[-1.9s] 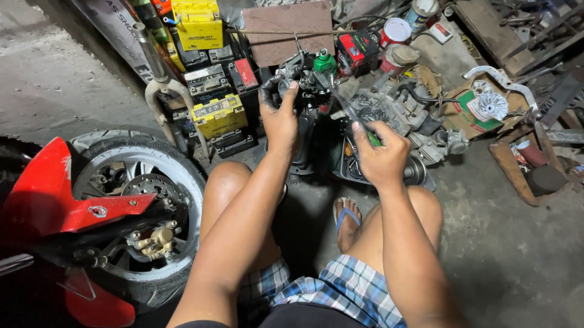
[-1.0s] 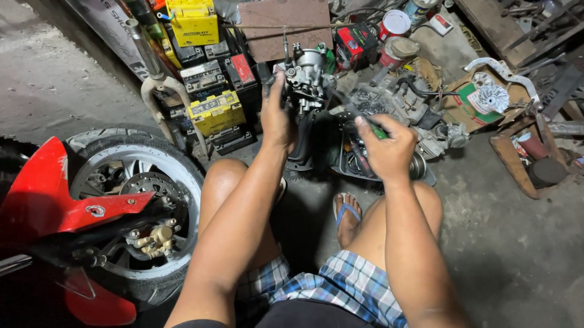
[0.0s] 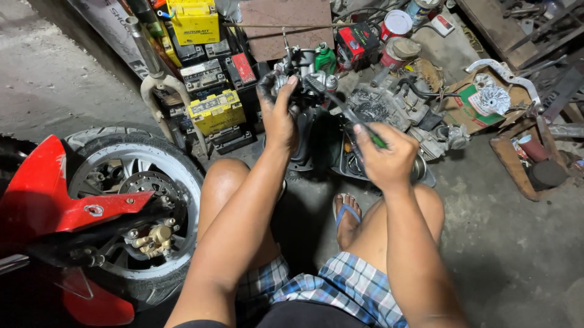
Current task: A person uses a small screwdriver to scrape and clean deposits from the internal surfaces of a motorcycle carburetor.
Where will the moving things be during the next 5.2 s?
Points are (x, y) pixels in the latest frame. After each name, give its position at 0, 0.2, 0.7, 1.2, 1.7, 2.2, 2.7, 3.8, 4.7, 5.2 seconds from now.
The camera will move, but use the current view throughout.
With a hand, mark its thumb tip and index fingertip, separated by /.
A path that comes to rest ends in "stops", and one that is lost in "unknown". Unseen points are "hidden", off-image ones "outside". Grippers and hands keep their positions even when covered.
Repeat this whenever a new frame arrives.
silver metal carburetor: (294, 79) (290, 77) (301, 76) (296, 76) (293, 75) (300, 77) (292, 74) (288, 70) (306, 73) (307, 77)
green-handled cleaning tool: (351, 116) (344, 118) (349, 116) (351, 112) (349, 104) (349, 113) (346, 117) (345, 118) (350, 110) (344, 111)
left hand: (299, 72)/(280, 69) (291, 70)/(272, 71) (293, 77)/(279, 73) (288, 75)/(271, 71) (284, 76)/(265, 69) (289, 74)/(279, 68) (277, 73)/(273, 65) (268, 70)/(268, 65) (288, 72)/(279, 63) (301, 76)/(284, 60)

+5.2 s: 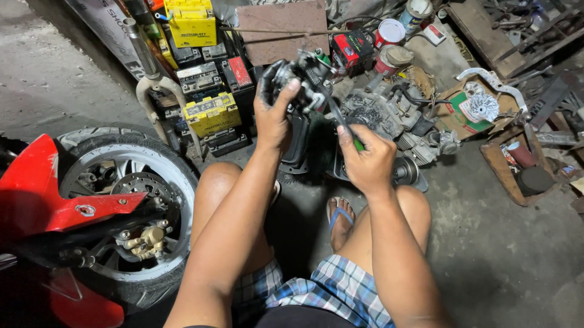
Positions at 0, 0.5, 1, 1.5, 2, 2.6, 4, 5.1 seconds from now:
silver metal carburetor: (301, 81) (293, 81) (297, 85) (297, 91) (297, 94) (293, 88) (284, 87) (285, 78)
left hand: (296, 80)/(279, 64) (294, 78)/(273, 65) (301, 82)/(279, 70) (303, 78)/(287, 80) (305, 83)/(287, 82) (284, 71)/(278, 80) (265, 67)/(281, 77) (274, 67)/(276, 69)
right hand: (343, 128)/(342, 135) (348, 124)/(352, 129) (345, 122)/(350, 123) (348, 122)/(354, 123) (349, 121)/(353, 123) (352, 121)/(357, 122) (351, 123)/(352, 127) (345, 134)/(345, 134)

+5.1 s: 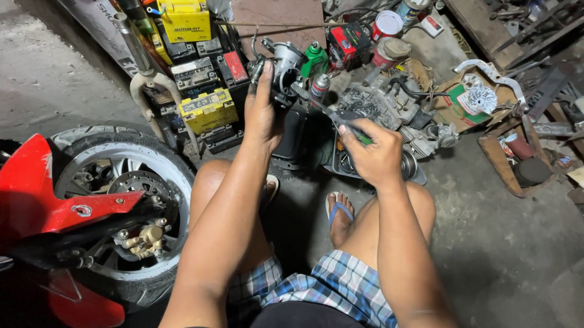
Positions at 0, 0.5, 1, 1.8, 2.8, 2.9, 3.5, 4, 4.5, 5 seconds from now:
silver metal carburetor: (282, 73) (281, 72) (282, 72) (283, 75) (282, 75) (281, 73) (285, 76) (296, 83) stops
green-handled cleaning tool: (334, 117) (333, 113) (336, 115) (339, 110) (339, 116) (342, 115) (342, 116) (349, 118) stops
left hand: (271, 61)/(273, 64) (272, 61)/(270, 63) (272, 62)/(269, 65) (277, 61)/(271, 67) (281, 75)/(265, 72) (274, 71)/(261, 70) (286, 78)/(267, 76) (310, 80)/(283, 76) (312, 86)/(280, 78) (311, 85)/(277, 78)
right hand: (344, 129)/(344, 129) (346, 124)/(347, 126) (347, 127)/(345, 130) (351, 124)/(353, 123) (351, 123)/(352, 125) (353, 123)/(357, 125) (354, 123)/(354, 123) (352, 123)/(359, 119) (354, 120)/(362, 116) (352, 121)/(357, 116)

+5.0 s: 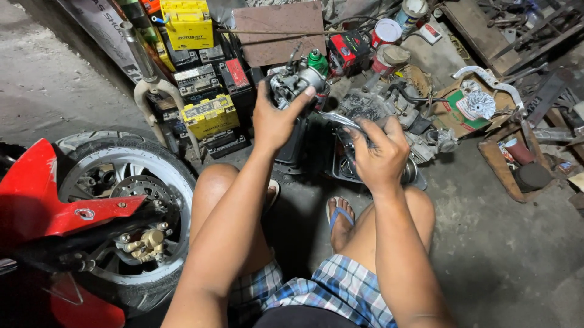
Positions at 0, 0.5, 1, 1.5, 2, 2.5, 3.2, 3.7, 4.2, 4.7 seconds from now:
silver metal carburetor: (295, 86) (280, 84) (288, 85) (296, 87) (278, 79) (279, 79) (279, 78) (282, 78) (278, 80) (290, 84)
green-handled cleaning tool: (347, 122) (341, 120) (338, 124) (337, 132) (334, 130) (337, 129) (341, 127) (345, 122) (337, 132) (345, 129)
left hand: (311, 91)/(278, 84) (298, 78)/(266, 78) (307, 85)/(274, 83) (321, 88)/(283, 79) (299, 80)/(264, 72) (295, 87)/(262, 80) (299, 83)/(262, 74) (302, 83)/(267, 72) (301, 85)/(261, 71) (312, 91)/(270, 73)
right hand: (350, 126)/(355, 121) (352, 126)/(354, 120) (335, 126)/(347, 121) (334, 133)/(333, 130) (337, 136)/(337, 130) (339, 134)/(339, 133) (340, 133)/(342, 126) (346, 127)/(349, 120) (334, 138)/(344, 137) (342, 130)/(349, 131)

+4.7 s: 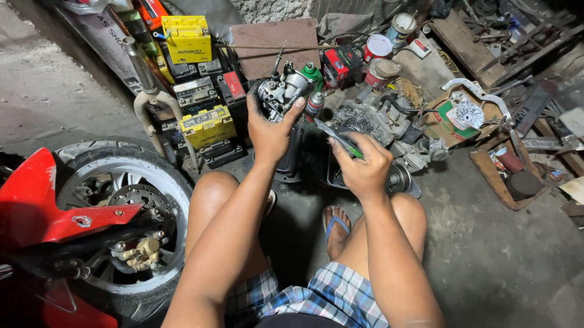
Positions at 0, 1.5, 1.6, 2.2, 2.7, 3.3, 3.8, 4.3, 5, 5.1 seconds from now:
right hand: (333, 137)/(340, 137) (323, 151)/(333, 148) (325, 148)/(333, 146) (337, 137)/(341, 137) (338, 136)/(338, 145) (324, 144)/(330, 141) (337, 137)/(343, 138) (336, 139)/(334, 145) (334, 143)/(336, 141) (336, 141)/(338, 141)

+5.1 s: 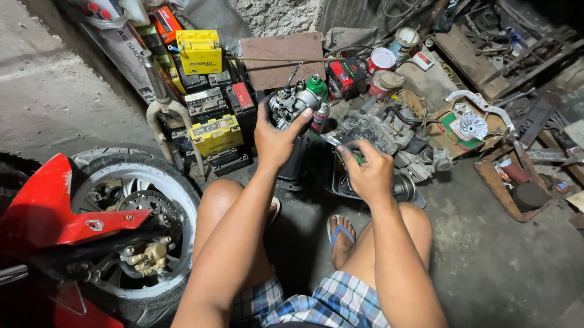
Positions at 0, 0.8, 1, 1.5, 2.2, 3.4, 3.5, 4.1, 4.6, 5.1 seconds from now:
silver metal carburetor: (292, 107) (288, 105) (285, 104) (285, 105) (281, 102) (276, 99) (277, 97) (276, 96) (283, 102) (284, 104)
green-handled cleaning tool: (339, 146) (346, 144) (349, 143) (336, 141) (313, 161) (325, 125) (326, 124) (329, 132) (337, 130) (335, 133)
left hand: (311, 112)/(279, 97) (270, 93)/(276, 98) (265, 91)/(274, 96) (272, 94)/(269, 99) (259, 84)/(276, 87) (267, 97)/(255, 101) (267, 99)/(255, 101) (261, 96)/(259, 101) (281, 101)/(265, 102) (289, 98)/(271, 100)
right hand: (342, 150)/(344, 150) (358, 141)/(355, 151) (348, 144)/(351, 151) (342, 142)/(345, 149) (320, 172)/(323, 162) (342, 139)/(342, 131) (343, 139)/(344, 128) (344, 143)/(345, 136) (348, 137)/(346, 133) (343, 140)/(345, 134)

